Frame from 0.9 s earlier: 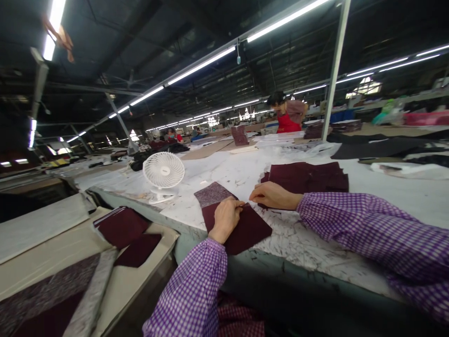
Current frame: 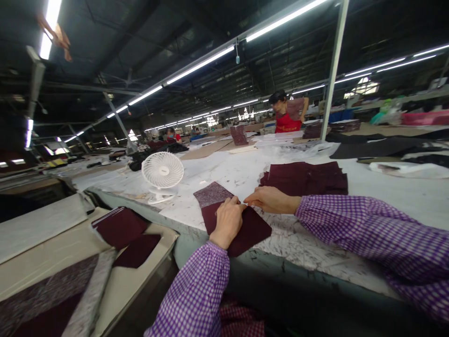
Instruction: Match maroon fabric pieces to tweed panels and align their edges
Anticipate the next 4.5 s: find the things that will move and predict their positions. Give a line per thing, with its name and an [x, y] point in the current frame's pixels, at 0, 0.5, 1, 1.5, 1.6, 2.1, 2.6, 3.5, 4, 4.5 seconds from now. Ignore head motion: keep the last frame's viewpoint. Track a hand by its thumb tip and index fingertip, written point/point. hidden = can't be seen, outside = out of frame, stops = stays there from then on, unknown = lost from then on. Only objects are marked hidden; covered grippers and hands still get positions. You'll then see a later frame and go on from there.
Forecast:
maroon fabric piece: [247, 230] [243, 231] [238, 233] [234, 235] [233, 236] [230, 237] [270, 197] [287, 180] stops
maroon fabric piece: [209, 216] [209, 216] [209, 216] [209, 216] [209, 216] [209, 216] [209, 216] [209, 216] [231, 213] [216, 213]
left hand: [243, 208]/[248, 208] [235, 211]/[240, 211] [225, 215]/[231, 214] [224, 216]/[227, 217] [221, 216]/[224, 218] [209, 210]/[216, 213] [228, 228]/[222, 215] [231, 221]/[231, 222] [226, 215]/[228, 219] [194, 204]/[195, 210]
right hand: [252, 202]/[246, 204] [252, 206]/[249, 211] [254, 208]/[249, 213] [247, 212]/[230, 215] [246, 211]/[228, 215] [236, 212]/[219, 213] [261, 182]/[261, 183] [244, 217]/[234, 212] [233, 205]/[232, 209] [229, 215]/[229, 211]

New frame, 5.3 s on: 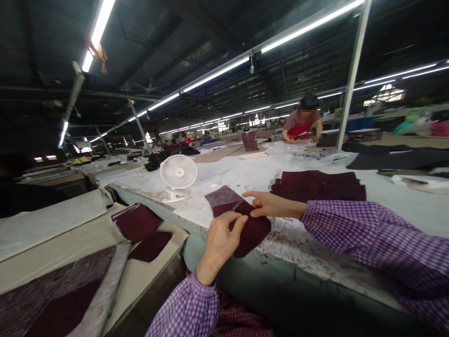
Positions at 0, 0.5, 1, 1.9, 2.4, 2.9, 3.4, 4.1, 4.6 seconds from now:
left hand: [244, 217]/[245, 219] [246, 210]/[251, 208] [248, 211]/[254, 212] [246, 211]/[251, 207] [248, 212]/[255, 212] [248, 211]/[255, 212] [240, 216]/[243, 217] [235, 220]/[239, 217] [234, 223]/[237, 222]
right hand: [249, 215]/[241, 196] [262, 212]/[255, 205] [265, 212]/[258, 213] [259, 214]/[255, 210] [259, 214]/[255, 207] [258, 214]/[252, 211] [258, 216]/[251, 214] [259, 218]/[244, 216] [256, 218]/[240, 219]

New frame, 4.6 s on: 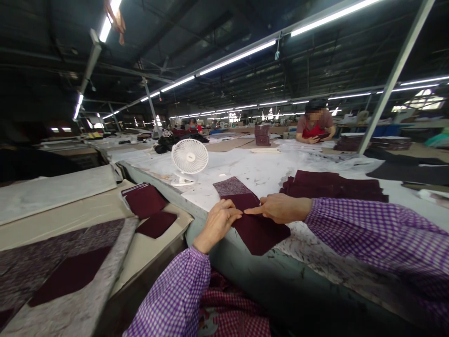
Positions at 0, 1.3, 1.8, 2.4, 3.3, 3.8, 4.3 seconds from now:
maroon fabric piece: [260, 231] [259, 233] [260, 231] [304, 195] [317, 188] stops
maroon fabric piece: [244, 201] [244, 201] [244, 201] [244, 201] [249, 206] [222, 192] [236, 202]
left hand: [243, 214]/[244, 214] [228, 215]/[232, 218] [231, 219]/[230, 213] [234, 220]/[234, 219] [241, 199]/[242, 207] [213, 189]/[216, 197] [226, 195]/[226, 207]
right hand: [265, 212]/[247, 211] [252, 215]/[237, 215] [245, 217]/[237, 207] [292, 181]/[286, 173] [249, 191]/[252, 195] [248, 207]/[247, 203] [249, 188]/[244, 194]

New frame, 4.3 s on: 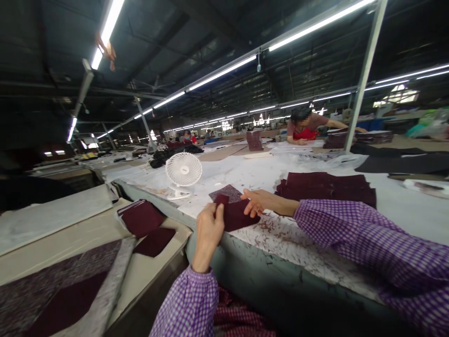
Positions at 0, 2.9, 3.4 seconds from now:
maroon fabric piece: [230, 212] outside outside
maroon fabric piece: [249, 218] [249, 218] [243, 210]
left hand: [220, 206]/[222, 217] [105, 280]/[107, 277] [229, 216]/[232, 207]
right hand: [243, 196]/[240, 202] [247, 221]/[246, 226] [247, 212]/[250, 217]

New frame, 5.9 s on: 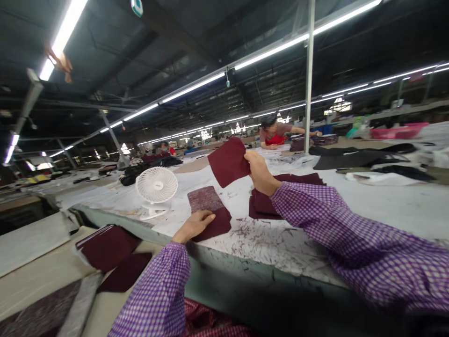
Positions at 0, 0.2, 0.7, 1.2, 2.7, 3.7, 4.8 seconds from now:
maroon fabric piece: [229, 162] [225, 180] [210, 229] [227, 241] [233, 242] [232, 243] [232, 236]
left hand: [215, 216]/[215, 218] [206, 204]/[210, 213] [204, 224]/[201, 213] [217, 217]/[215, 210] [222, 221]/[228, 222] [207, 230]/[210, 232] [204, 237]/[205, 239]
right hand: [245, 158]/[240, 159] [233, 169]/[230, 171] [220, 214]/[215, 196] [232, 232]/[223, 218] [238, 220]/[230, 220] [233, 223]/[213, 228] [220, 216]/[226, 219]

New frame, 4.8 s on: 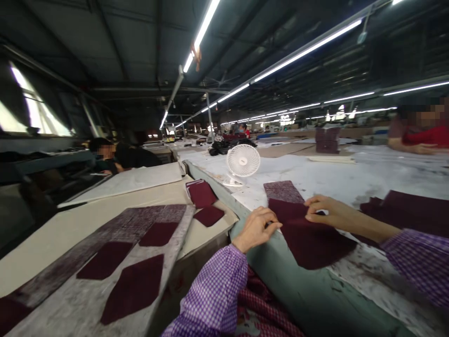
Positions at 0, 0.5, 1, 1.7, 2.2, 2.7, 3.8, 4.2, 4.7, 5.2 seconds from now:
maroon fabric piece: [284, 209] [284, 209] [284, 209] [313, 202] [379, 166] [335, 190] [317, 226] [340, 233] [332, 246] [331, 247]
purple-grey tweed panel: [283, 192] [283, 192] [283, 192] [283, 192] [283, 183] [275, 185] [291, 189] stops
left hand: [283, 226]/[282, 227] [293, 226]/[288, 222] [298, 213]/[297, 213] [298, 220]/[291, 225] [293, 219]/[291, 216] [297, 204]/[294, 206] unknown

